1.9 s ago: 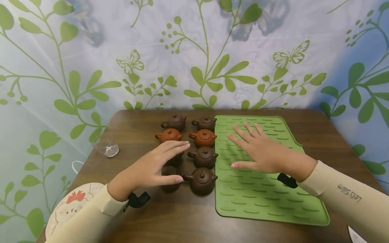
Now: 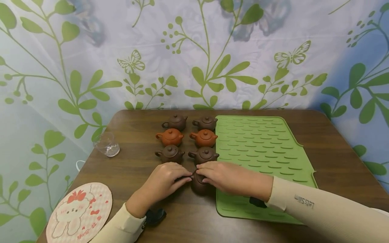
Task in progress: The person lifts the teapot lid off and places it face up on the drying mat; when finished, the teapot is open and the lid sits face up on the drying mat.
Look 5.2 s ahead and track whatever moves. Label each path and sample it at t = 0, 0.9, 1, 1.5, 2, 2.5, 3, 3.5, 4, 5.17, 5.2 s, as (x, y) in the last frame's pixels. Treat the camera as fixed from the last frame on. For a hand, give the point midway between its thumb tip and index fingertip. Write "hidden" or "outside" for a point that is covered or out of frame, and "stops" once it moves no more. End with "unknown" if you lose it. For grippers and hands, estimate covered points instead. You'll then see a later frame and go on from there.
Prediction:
dark brown teapot lid: (201, 178) (201, 177) (201, 177) (201, 177) (201, 176) (202, 173) (208, 156) (215, 140) (231, 120) (259, 119) (258, 119)
right hand: (203, 178) (204, 177) (204, 177) (204, 177) (203, 174) (203, 171) (205, 156) (216, 138) (231, 119) (257, 117) (258, 117)

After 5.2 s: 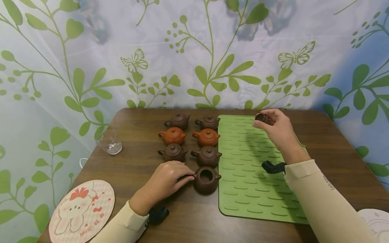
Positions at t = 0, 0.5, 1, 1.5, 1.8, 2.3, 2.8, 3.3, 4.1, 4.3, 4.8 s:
dark brown teapot lid: (262, 119) (266, 122) (263, 128) (261, 133) (260, 135) (259, 136) stops
left hand: (197, 178) (197, 178) (197, 178) (197, 178) (197, 178) (197, 178) (197, 178) (197, 178) (197, 177) (196, 176) (196, 165)
right hand: (261, 117) (265, 119) (264, 126) (261, 132) (260, 134) (261, 135) (262, 133) (266, 129) (256, 124) (248, 125) (225, 134)

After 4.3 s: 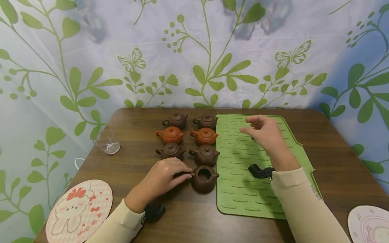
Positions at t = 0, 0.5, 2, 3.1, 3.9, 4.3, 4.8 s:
left hand: (194, 175) (194, 164) (197, 152) stops
right hand: (245, 124) (223, 133) (209, 151) (209, 151) (208, 150) (209, 148) (210, 145)

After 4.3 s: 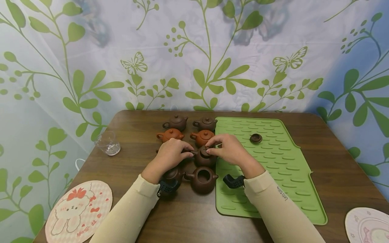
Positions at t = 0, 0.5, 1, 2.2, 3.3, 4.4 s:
dark brown teapot lid: (206, 151) (206, 148) (209, 143) (229, 126) (267, 129) (275, 148)
right hand: (209, 149) (210, 146) (213, 142) (228, 125) (266, 129) (277, 147)

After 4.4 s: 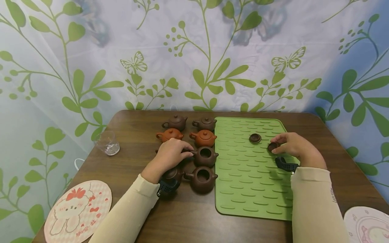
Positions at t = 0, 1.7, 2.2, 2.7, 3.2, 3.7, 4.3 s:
left hand: (197, 154) (197, 154) (196, 154) (197, 154) (196, 153) (193, 145) (194, 133)
right hand: (276, 147) (282, 132) (269, 127) (256, 128) (244, 132) (234, 135) (214, 132)

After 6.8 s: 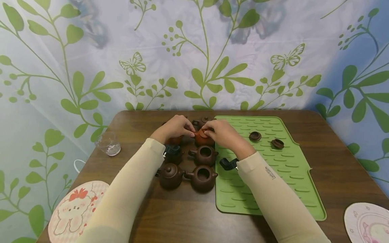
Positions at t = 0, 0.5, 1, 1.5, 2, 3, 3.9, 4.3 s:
orange-red teapot lid: (204, 133) (211, 129) (227, 124) (242, 125) (246, 129) (240, 140) stops
right hand: (206, 132) (213, 125) (229, 119) (242, 121) (245, 128) (240, 141) stops

